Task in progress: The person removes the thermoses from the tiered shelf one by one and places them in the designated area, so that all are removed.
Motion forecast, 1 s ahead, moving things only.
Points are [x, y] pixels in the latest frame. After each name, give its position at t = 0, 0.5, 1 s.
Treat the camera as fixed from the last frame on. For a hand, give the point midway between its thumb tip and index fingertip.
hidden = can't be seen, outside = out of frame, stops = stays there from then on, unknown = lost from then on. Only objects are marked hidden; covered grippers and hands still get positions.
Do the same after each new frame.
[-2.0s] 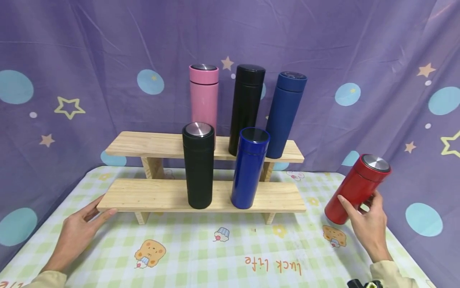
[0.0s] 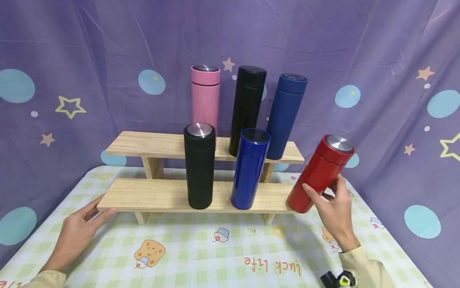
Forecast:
red thermos with silver lid: [321, 174] [304, 171] [294, 170]
right hand: [310, 178] [295, 176] [286, 175]

